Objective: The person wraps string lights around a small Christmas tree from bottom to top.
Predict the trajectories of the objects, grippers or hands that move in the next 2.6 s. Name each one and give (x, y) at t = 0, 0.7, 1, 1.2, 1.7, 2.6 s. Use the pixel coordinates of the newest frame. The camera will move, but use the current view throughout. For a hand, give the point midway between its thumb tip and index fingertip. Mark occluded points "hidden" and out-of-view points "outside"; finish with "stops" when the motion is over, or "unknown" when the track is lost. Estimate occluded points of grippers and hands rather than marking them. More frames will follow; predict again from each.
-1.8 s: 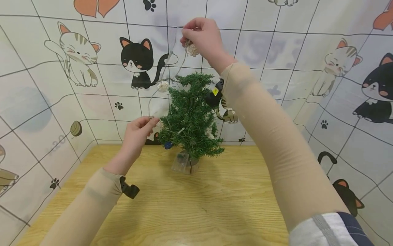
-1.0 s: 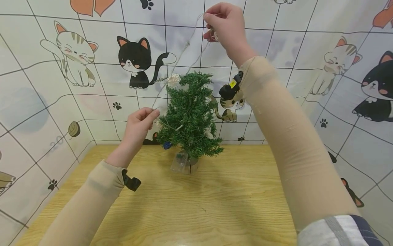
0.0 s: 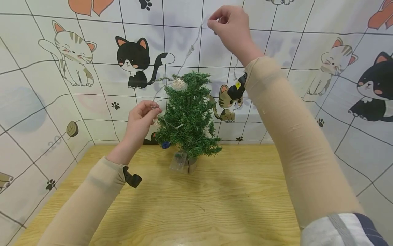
string lights with white woven balls: (177, 84) (175, 85) (172, 84) (169, 84) (169, 83) (149, 74)
left hand: (161, 107) (164, 101) (160, 96) (160, 94) (161, 100) (152, 89)
right hand: (212, 22) (212, 28) (211, 30) (209, 29) (203, 22) (194, 17)

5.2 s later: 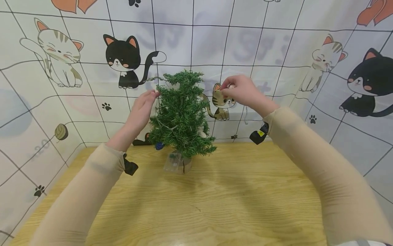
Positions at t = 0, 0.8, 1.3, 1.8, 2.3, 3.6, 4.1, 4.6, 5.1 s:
string lights with white woven balls: (172, 98) (191, 105) (193, 103) (186, 99) (180, 94) (176, 87) (173, 89) (172, 91) (174, 86)
left hand: (159, 93) (174, 111) (191, 122) (187, 122) (181, 115) (170, 58) (186, 60) (189, 63) (174, 71)
right hand: (224, 91) (202, 98) (189, 95) (186, 90) (186, 90) (209, 67) (198, 55) (192, 62) (198, 73)

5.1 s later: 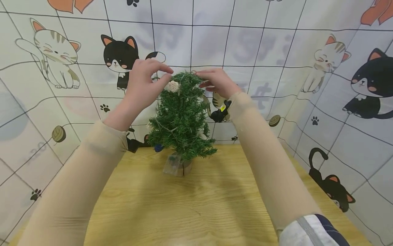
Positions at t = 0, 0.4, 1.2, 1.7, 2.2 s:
left hand: (173, 72) (161, 86) (160, 102) (157, 101) (157, 101)
right hand: (198, 74) (200, 77) (199, 92) (195, 87) (204, 85)

